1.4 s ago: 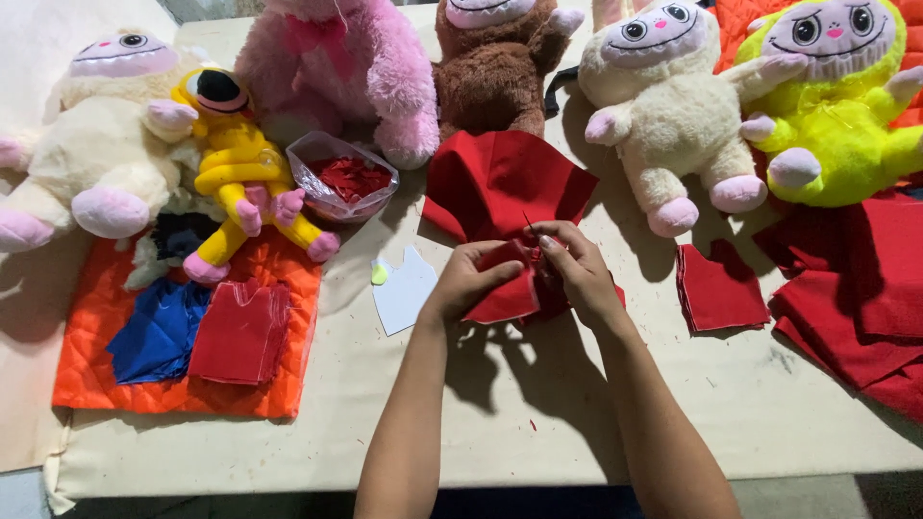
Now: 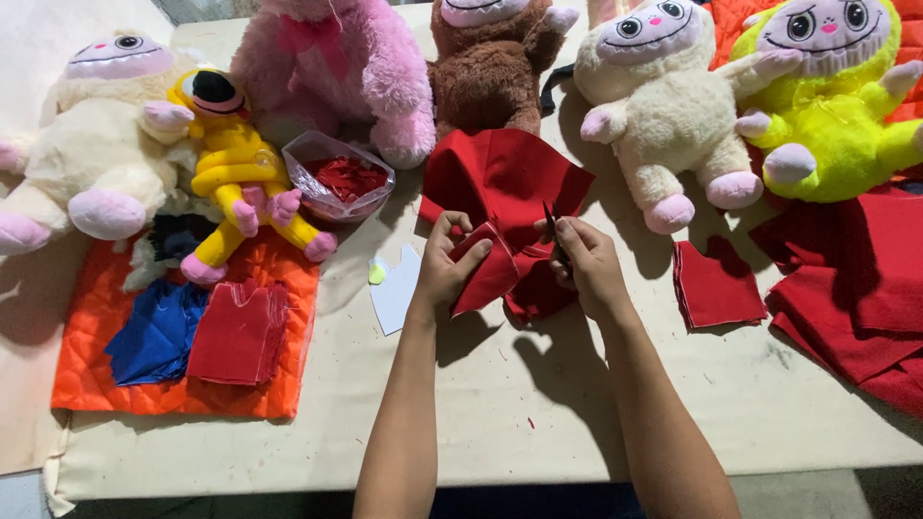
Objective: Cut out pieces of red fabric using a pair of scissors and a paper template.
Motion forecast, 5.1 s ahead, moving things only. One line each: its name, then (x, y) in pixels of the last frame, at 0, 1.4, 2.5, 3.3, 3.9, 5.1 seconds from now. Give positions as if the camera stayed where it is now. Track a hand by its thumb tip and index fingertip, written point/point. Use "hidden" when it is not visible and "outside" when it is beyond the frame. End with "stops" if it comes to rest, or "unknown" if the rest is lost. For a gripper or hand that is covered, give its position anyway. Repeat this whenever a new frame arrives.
small black scissors: (554, 235) (550, 234) (532, 253) stops
small red fabric cutout: (485, 270) (502, 270) (496, 273) (496, 278) (496, 274) (498, 284)
left hand: (492, 243)/(473, 229) (496, 254)/(491, 236) (511, 262)/(505, 230) (517, 269)/(511, 229) (514, 263)/(506, 225) (522, 278)/(518, 235)
right hand: (562, 219)/(544, 234) (530, 248)/(532, 248) (542, 252)/(530, 261) (542, 252)/(527, 257) (543, 252)/(527, 258) (538, 259)/(526, 261)

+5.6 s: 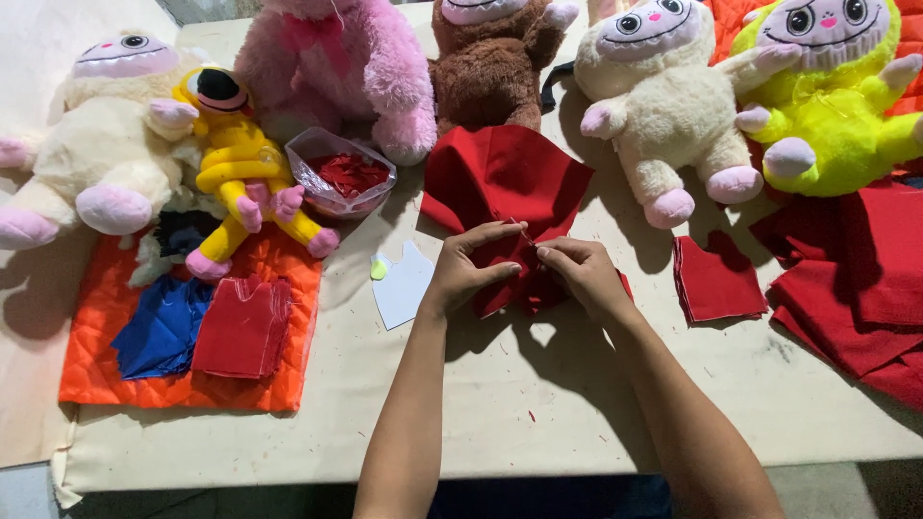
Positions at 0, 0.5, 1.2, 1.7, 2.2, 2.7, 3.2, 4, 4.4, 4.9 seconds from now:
left hand: (527, 273)/(523, 225) (511, 244)/(504, 212) (523, 258)/(518, 222) (527, 261)/(521, 221) (529, 262)/(522, 219) (534, 266)/(526, 216) (535, 267)/(521, 204) (517, 244)/(517, 219) (529, 259)/(527, 225) (530, 262)/(525, 223)

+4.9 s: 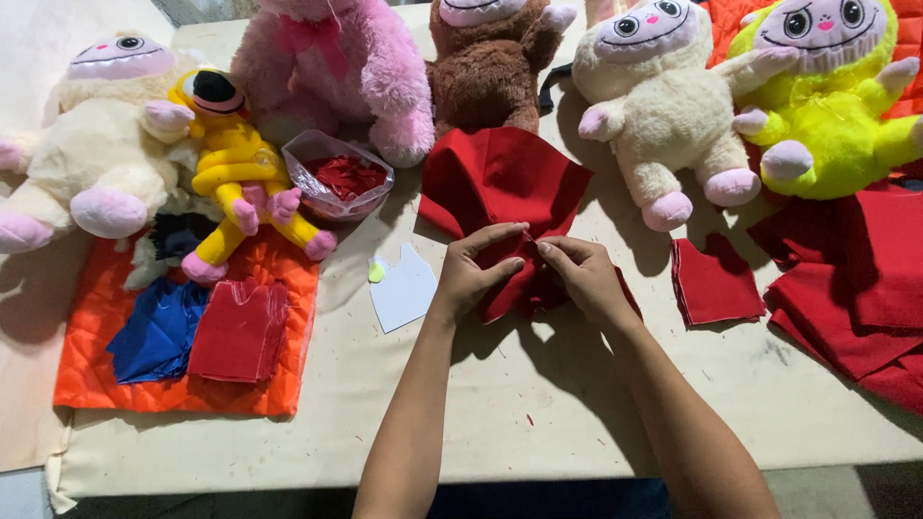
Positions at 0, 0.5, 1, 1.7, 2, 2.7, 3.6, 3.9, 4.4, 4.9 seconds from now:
left hand: (529, 265)/(525, 226) (534, 267)/(527, 220) (533, 271)/(526, 217) (525, 262)/(514, 207) (524, 255)/(513, 204) (522, 255)/(507, 201) stops

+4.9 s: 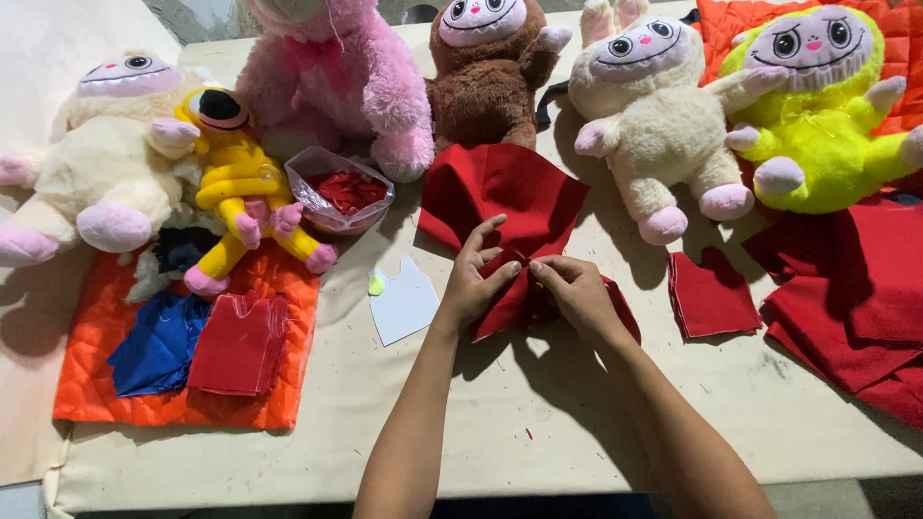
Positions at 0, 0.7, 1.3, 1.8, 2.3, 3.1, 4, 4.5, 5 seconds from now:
small black scissors: hidden hidden hidden (533, 267) (533, 268) hidden hidden hidden (565, 242)
small red fabric cutout: (503, 297) (503, 296) (501, 299) (503, 299) (506, 301) (506, 303) (506, 304) (506, 306) (488, 285)
left hand: (515, 264)/(502, 211) (520, 264)/(507, 209) (524, 272)/(512, 216) (521, 268)/(510, 212) (522, 272)/(512, 218) (522, 257)/(527, 247) (533, 268)/(540, 260) (536, 270)/(543, 264) (495, 239)/(510, 239)
right hand: (533, 265)/(523, 266) (534, 264)/(523, 266) (532, 263)/(522, 265) (534, 263)/(524, 268) (536, 266)/(526, 269) (536, 263)/(526, 266) (536, 267)/(529, 273) (532, 267)/(526, 277) (557, 243)/(556, 244)

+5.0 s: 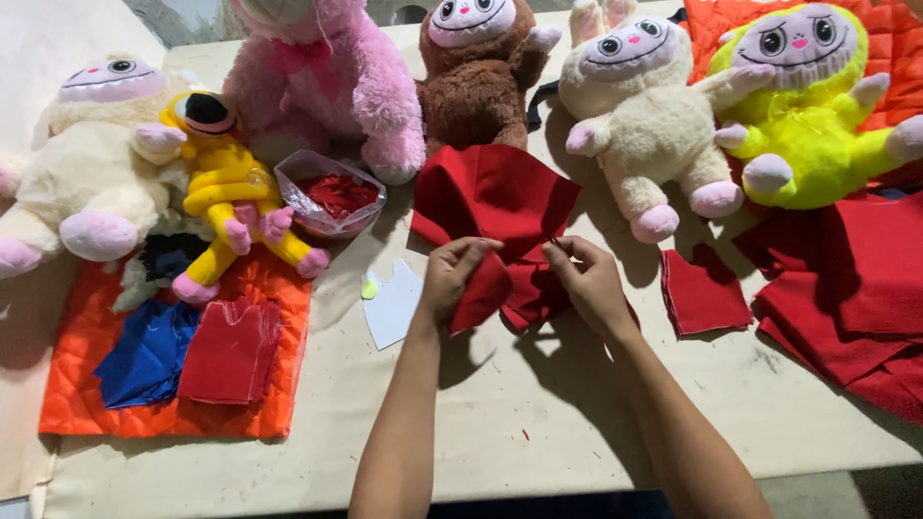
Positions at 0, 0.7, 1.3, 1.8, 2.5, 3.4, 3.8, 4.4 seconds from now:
small black scissors: (557, 245) (537, 268) (516, 247) (572, 243) (568, 262) (562, 225) (515, 224) hidden
large red fabric sheet: (499, 212) (504, 222) (493, 207) (506, 227) (486, 238) stops
small red fabric cutout: (480, 290) (469, 256) (469, 256) (468, 249) (433, 267) (422, 239) (328, 168) (306, 235)
left hand: (486, 243)/(501, 243) (443, 228)/(455, 226) (464, 232)/(470, 237) (438, 228)/(452, 227) (413, 228)/(443, 249) (451, 235)/(429, 232) (361, 171)/(318, 166) (274, 199)/(298, 198)
right hand: (549, 246)/(547, 247) (529, 273)/(529, 261) (523, 264)/(520, 246) (569, 245)/(565, 237) (551, 273)/(543, 260) (552, 228)/(552, 240) (500, 226)/(495, 221) (319, 175)/(321, 169)

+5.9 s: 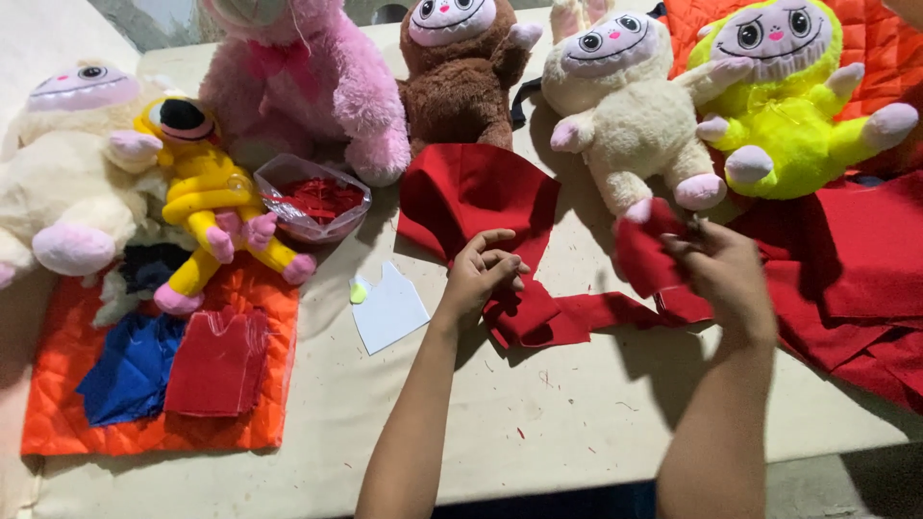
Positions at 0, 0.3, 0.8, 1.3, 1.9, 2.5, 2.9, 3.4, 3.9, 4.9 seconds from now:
small black scissors: (697, 231) (717, 255) (718, 258) (721, 259) (665, 260) (604, 262) (729, 115) (585, 163) (495, 183) (520, 229)
large red fabric sheet: (487, 221) (483, 221) (478, 222) (480, 222) (485, 227) (497, 228) (587, 285) (496, 325) (440, 351) (464, 397)
small red fabric cutout: (652, 249) (678, 272) (677, 278) (681, 280) (675, 288) stops
left hand: (519, 260)/(513, 237) (515, 257)/(515, 239) (513, 257)/(513, 242) (516, 259)/(515, 244) (481, 239)/(441, 215) (528, 289)/(552, 240) (549, 358)/(570, 318) (505, 387)/(480, 330) (466, 307)/(459, 268) (509, 286)/(508, 263)
right hand: (667, 242)/(662, 223) (695, 264)/(705, 275) (695, 270)/(694, 258) (697, 268)/(703, 270) (533, 307)/(540, 275) (587, 306)/(563, 267) (660, 149)/(651, 148) (570, 212)/(551, 201) (491, 199)/(482, 196) (496, 261)/(482, 250)

